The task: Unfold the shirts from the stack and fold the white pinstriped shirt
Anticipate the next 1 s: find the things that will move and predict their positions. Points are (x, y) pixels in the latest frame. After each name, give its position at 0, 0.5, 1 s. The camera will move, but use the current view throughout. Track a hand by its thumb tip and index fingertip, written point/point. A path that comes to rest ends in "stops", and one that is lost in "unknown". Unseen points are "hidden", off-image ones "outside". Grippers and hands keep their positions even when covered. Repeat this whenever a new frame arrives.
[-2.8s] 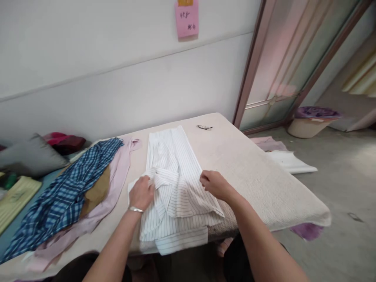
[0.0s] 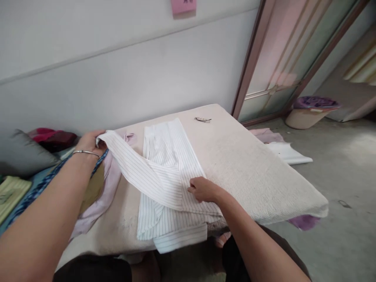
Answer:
white pinstriped shirt: (169, 184) (171, 178) (172, 177)
left hand: (104, 131)/(102, 131) (147, 113)/(146, 111) (167, 136)/(165, 136)
right hand: (190, 192)/(193, 196) (190, 204)/(188, 201) (193, 189)/(195, 192)

